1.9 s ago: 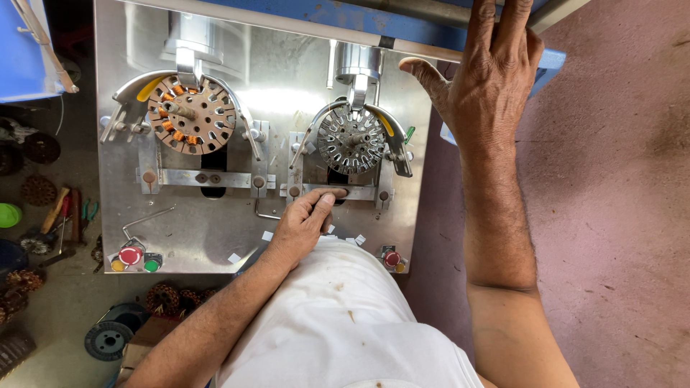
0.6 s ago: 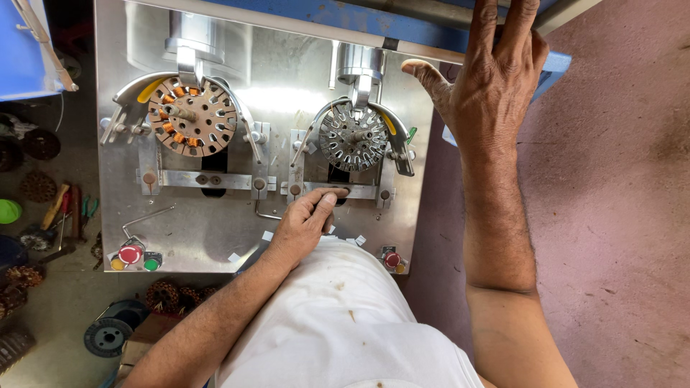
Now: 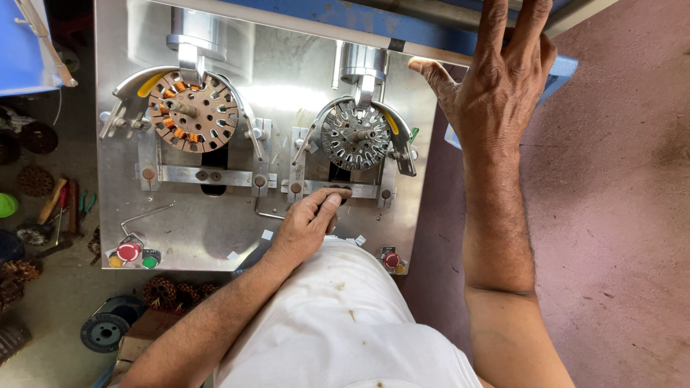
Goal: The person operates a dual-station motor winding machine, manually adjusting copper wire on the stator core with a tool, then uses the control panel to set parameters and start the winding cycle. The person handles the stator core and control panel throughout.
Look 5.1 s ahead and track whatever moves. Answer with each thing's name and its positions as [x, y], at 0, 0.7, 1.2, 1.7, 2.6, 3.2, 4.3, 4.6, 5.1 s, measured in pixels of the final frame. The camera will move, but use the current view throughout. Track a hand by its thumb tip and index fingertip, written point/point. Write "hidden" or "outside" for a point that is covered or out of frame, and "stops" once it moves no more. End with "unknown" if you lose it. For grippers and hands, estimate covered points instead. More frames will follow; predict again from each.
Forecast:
left hand: [339, 197]/[349, 196] [342, 195]/[353, 195] [347, 195]/[356, 197] [349, 196]/[357, 197] [349, 198]/[356, 200] [349, 198]/[356, 201] [330, 200]/[341, 198] [303, 219]/[317, 213] [203, 235]/[213, 223]
right hand: [429, 83]/outside [432, 85]/[506, 1] [431, 86]/[498, 0] [433, 88]/[508, 2] [432, 90]/[499, 1] [430, 92]/[500, 1] [399, 85]/outside [392, 82]/outside [396, 89]/outside

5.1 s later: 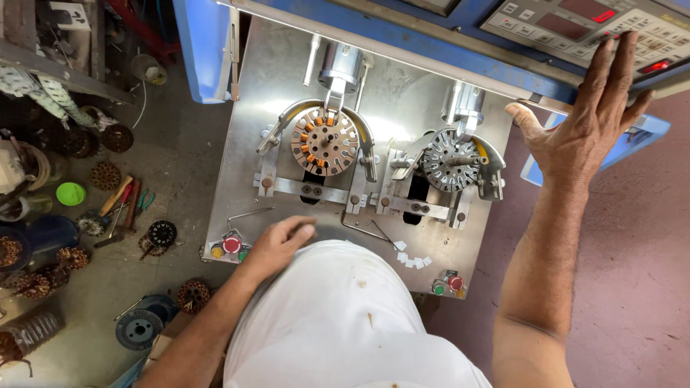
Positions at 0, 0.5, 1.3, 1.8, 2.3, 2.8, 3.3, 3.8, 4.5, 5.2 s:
left hand: [310, 228]/[311, 219] [235, 236]/[221, 220] [236, 249]/[217, 218] [236, 247]/[219, 215] [234, 245]/[219, 214] [286, 236]/[274, 212] [425, 217]/[412, 183] [438, 210]/[432, 202] [449, 217]/[446, 217] [431, 211]/[427, 211]
right hand: [507, 126]/[601, 53] [498, 118]/[603, 50] [504, 118]/[603, 49] [501, 121]/[604, 50] [502, 120]/[599, 52] [503, 116]/[601, 51] [518, 110]/[595, 51] [515, 115]/[602, 48] [531, 111]/[620, 36] [524, 112]/[613, 39]

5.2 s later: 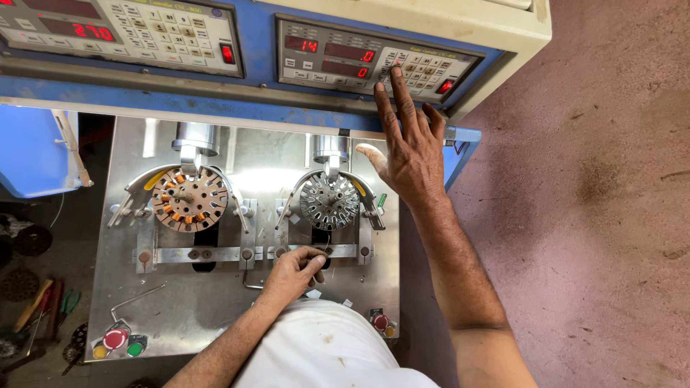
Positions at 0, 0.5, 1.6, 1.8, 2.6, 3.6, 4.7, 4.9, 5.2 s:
right hand: [357, 155]/[378, 88] [389, 148]/[415, 99] [382, 149]/[422, 97] [386, 151]/[419, 104] [370, 160]/[408, 93] [363, 159]/[401, 86] [368, 156]/[395, 95] [371, 156]/[396, 98] [379, 149]/[411, 98]

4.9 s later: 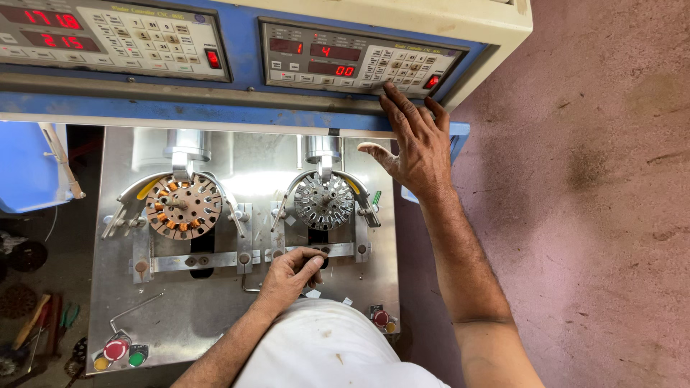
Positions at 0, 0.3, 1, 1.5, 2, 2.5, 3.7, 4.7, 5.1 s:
right hand: [361, 153]/[383, 95] [369, 145]/[398, 93] [368, 142]/[396, 92] [365, 146]/[396, 93] [368, 143]/[398, 90] [371, 143]/[401, 88] [375, 140]/[409, 85] [377, 149]/[402, 80] [375, 147]/[397, 88]

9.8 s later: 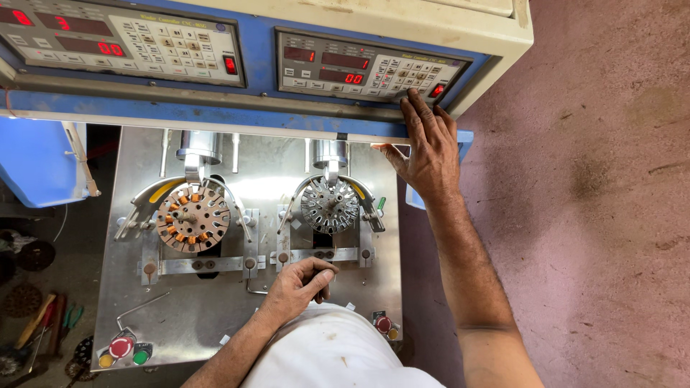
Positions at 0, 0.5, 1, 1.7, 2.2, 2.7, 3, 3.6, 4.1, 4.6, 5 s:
thin copper wire: [333, 251] [333, 251] [329, 253] [328, 258] [331, 259] [333, 251] [329, 253] [322, 267] [318, 267] [308, 253] [311, 251]
left hand: [330, 274]/[335, 275] [329, 274]/[335, 275] [326, 285]/[332, 281] [327, 287]/[333, 286] [328, 284]/[334, 283] [331, 279]/[336, 278] [327, 284]/[332, 282] [317, 300]/[322, 297] [321, 309]/[324, 306] [307, 270]/[316, 268] [313, 270]/[318, 273]
right hand: [377, 150]/[405, 100] [378, 151]/[408, 96] [375, 159]/[404, 100] [373, 165]/[404, 109] [379, 157]/[415, 96] [377, 152]/[414, 89] [373, 160]/[407, 117] [360, 212]/[364, 206] [328, 269]/[324, 263] [326, 316]/[327, 306] [372, 339]/[370, 319]

